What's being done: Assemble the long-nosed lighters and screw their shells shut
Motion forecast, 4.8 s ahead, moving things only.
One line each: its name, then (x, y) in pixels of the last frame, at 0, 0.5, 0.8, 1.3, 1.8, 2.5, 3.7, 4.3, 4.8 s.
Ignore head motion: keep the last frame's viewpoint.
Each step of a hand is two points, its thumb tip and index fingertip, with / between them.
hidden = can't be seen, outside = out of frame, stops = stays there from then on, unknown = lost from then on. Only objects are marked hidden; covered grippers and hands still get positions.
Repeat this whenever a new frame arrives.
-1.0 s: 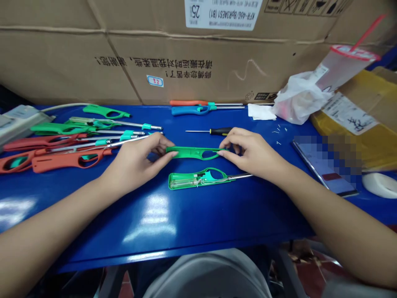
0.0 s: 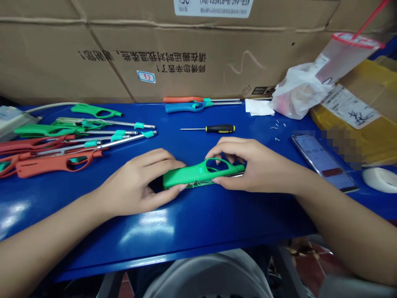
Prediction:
green lighter shell half: (200, 172) (194, 179) (194, 179) (193, 180) (194, 175) (192, 173) (193, 156) (191, 156) (188, 169)
green long-nosed lighter body: (200, 181) (195, 183) (195, 184) (194, 184) (194, 179) (194, 176) (196, 159) (195, 159) (191, 172)
left hand: (182, 183)/(189, 171) (180, 188)/(185, 178) (180, 190)/(184, 180) (182, 193)/(185, 179) (181, 184)/(183, 174) (183, 182)/(187, 174) (174, 170)/(180, 157) (177, 159)/(184, 152) (185, 181)/(194, 169)
right hand: (218, 178)/(208, 166) (209, 187)/(204, 173) (210, 186)/(204, 173) (208, 189)/(205, 174) (208, 183)/(205, 172) (208, 174)/(207, 170) (227, 153)/(230, 152) (211, 160)/(200, 146) (205, 174)/(195, 164)

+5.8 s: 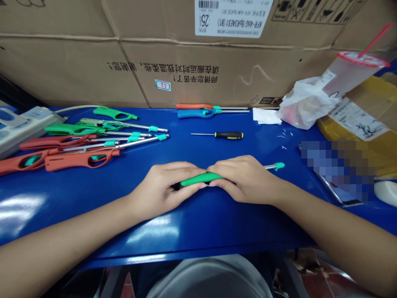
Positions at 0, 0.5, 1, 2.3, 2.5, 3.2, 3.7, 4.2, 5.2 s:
green lighter shell half: (202, 177) (200, 164) (200, 163) (203, 175) (202, 178) (204, 165) (207, 162) (206, 164) (210, 168)
green long-nosed lighter body: (202, 180) (200, 167) (200, 165) (203, 178) (202, 180) (204, 167) (208, 165) (208, 167) (214, 171)
black and yellow screwdriver: (225, 135) (225, 135) (225, 135) (225, 135) (225, 135) (225, 135) (225, 135) (225, 137) (306, 100)
left hand: (203, 186)/(211, 179) (189, 172)/(196, 164) (189, 170)/(196, 162) (205, 185)/(205, 175) (203, 185)/(204, 178) (197, 176)/(203, 166) (192, 171)/(191, 159) (193, 173)/(191, 164) (196, 175)/(201, 163)
right hand: (210, 181)/(209, 180) (225, 169)/(219, 166) (224, 168)/(218, 163) (216, 178)/(210, 178) (214, 180)/(209, 180) (215, 167)/(212, 168) (238, 160)/(228, 156) (233, 144)/(231, 138) (291, 101)/(299, 100)

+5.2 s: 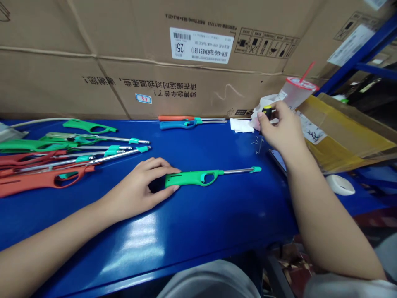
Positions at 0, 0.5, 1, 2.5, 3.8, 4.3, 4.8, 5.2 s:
green lighter shell half: (192, 177) (193, 179) (195, 186) (194, 187) (194, 186) (199, 194) stops
green long-nosed lighter body: (195, 180) (196, 181) (196, 189) (195, 189) (195, 189) (200, 196) stops
black and yellow screwdriver: (266, 115) (260, 118) (204, 145) (200, 149) (193, 155) (185, 169) (183, 174) (183, 174)
small silver screw: hidden (222, 147) (170, 179) (170, 179) (163, 185) (166, 200) (167, 201) (168, 202)
left hand: (178, 185)/(184, 173) (179, 188)/(184, 175) (184, 197)/(184, 177) (176, 181)/(177, 181) (181, 194)/(181, 175) (186, 208)/(189, 193) stops
right hand: (257, 115)/(262, 114) (274, 93)/(273, 104) (218, 123)/(217, 130) (214, 133)/(219, 134) (204, 144)/(209, 141) (199, 158)/(203, 151) (193, 171)/(197, 157) (188, 175)/(193, 160)

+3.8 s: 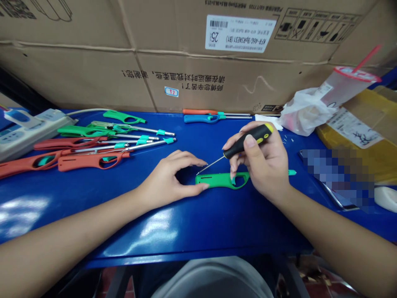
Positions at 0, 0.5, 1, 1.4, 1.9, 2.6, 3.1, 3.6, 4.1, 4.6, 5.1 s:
green lighter shell half: (221, 180) (224, 188) (224, 189) (225, 189) (224, 189) (211, 190) (221, 190) (219, 191) (214, 190) (224, 188) (225, 188)
green long-nosed lighter body: (222, 182) (226, 190) (225, 192) (226, 191) (225, 192) (212, 193) (222, 192) (220, 193) (215, 192) (225, 191) (226, 191)
black and yellow screwdriver: (238, 147) (242, 157) (238, 162) (238, 162) (234, 164) (236, 184) (229, 176) (223, 174) (231, 178) (223, 164) (222, 170)
small silver screw: (197, 175) (206, 188) (206, 190) (207, 190) (208, 191) hidden hidden hidden hidden hidden hidden
left hand: (207, 186)/(208, 167) (211, 199)/(214, 186) (212, 200)/(214, 187) (212, 199)/(214, 187) (212, 199)/(214, 187) (212, 198)/(213, 190) (212, 197)/(211, 189) (213, 197)/(214, 187) stops
right hand: (244, 137)/(246, 134) (244, 150)/(246, 144) (233, 163)/(237, 149) (228, 167)/(233, 152) (230, 176)/(239, 144) (214, 193)/(202, 176) (226, 191)/(211, 151) (221, 185)/(212, 159) (220, 189)/(216, 165) (226, 179)/(216, 145) (234, 180)/(215, 160)

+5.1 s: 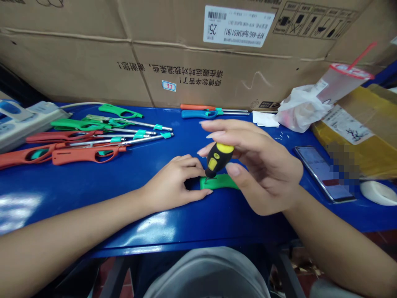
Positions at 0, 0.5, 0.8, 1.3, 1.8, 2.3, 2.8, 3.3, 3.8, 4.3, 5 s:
green lighter shell half: (221, 181) (222, 181) (221, 181) (216, 183) (220, 182) (216, 183) (216, 182) (220, 181) (217, 183) (215, 183) (204, 181)
green long-nosed lighter body: (222, 184) (223, 184) (222, 184) (217, 185) (221, 184) (217, 185) (217, 185) (222, 183) (218, 185) (216, 186) (206, 183)
black and yellow screwdriver: (217, 159) (222, 156) (220, 155) (222, 160) (221, 155) (223, 161) (219, 156) (218, 157) (217, 155) (212, 163) (235, 136)
left hand: (210, 190)/(211, 181) (212, 190)/(212, 179) (211, 189)/(212, 181) (211, 189)/(210, 183) (211, 188)/(211, 181) (212, 188)/(210, 182) (211, 189)/(211, 180) (211, 189)/(212, 180) (211, 187)/(211, 181) (211, 190)/(211, 181) (198, 197)/(200, 175)
right hand: (229, 169)/(210, 146) (225, 164)/(212, 139) (223, 165)/(200, 140) (217, 172)/(207, 150) (221, 167)/(203, 139) (214, 172)/(209, 150) (216, 170)/(207, 145) (223, 165)/(206, 145) (213, 169)/(206, 148) (213, 172)/(200, 163) (238, 138)/(233, 130)

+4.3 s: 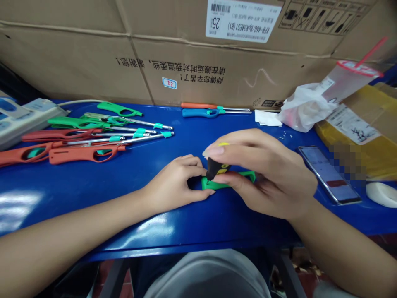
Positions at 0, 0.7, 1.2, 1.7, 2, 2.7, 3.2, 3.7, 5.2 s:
green lighter shell half: (217, 184) (206, 182) (201, 157) (199, 153) (201, 157) (201, 153) (204, 147) (208, 114) (199, 117)
green long-nosed lighter body: (218, 186) (208, 184) (203, 160) (202, 155) (202, 159) (202, 156) (206, 149) (209, 115) (201, 118)
black and yellow screwdriver: (217, 165) (238, 136) (234, 142) (234, 142) (234, 142) (234, 142) (234, 142) (234, 142) (245, 135)
red long-nosed lighter: (88, 154) (88, 154) (88, 154) (88, 154) (88, 154) (88, 154) (88, 154) (88, 154) (130, 177)
left hand: (213, 191)/(213, 181) (199, 198)/(201, 175) (189, 163)/(192, 160) (199, 163)/(196, 160) (201, 166)/(199, 165) (203, 159)/(187, 173) (194, 144)/(189, 161) (203, 122)/(203, 112) (132, 188)/(138, 169)
right hand: (217, 174)/(204, 164) (241, 137)/(235, 129) (265, 157)/(262, 148) (249, 155)/(237, 153) (234, 166)/(228, 156) (235, 157)/(230, 156) (227, 153)/(223, 150) (245, 138)/(236, 131) (247, 138)/(239, 132)

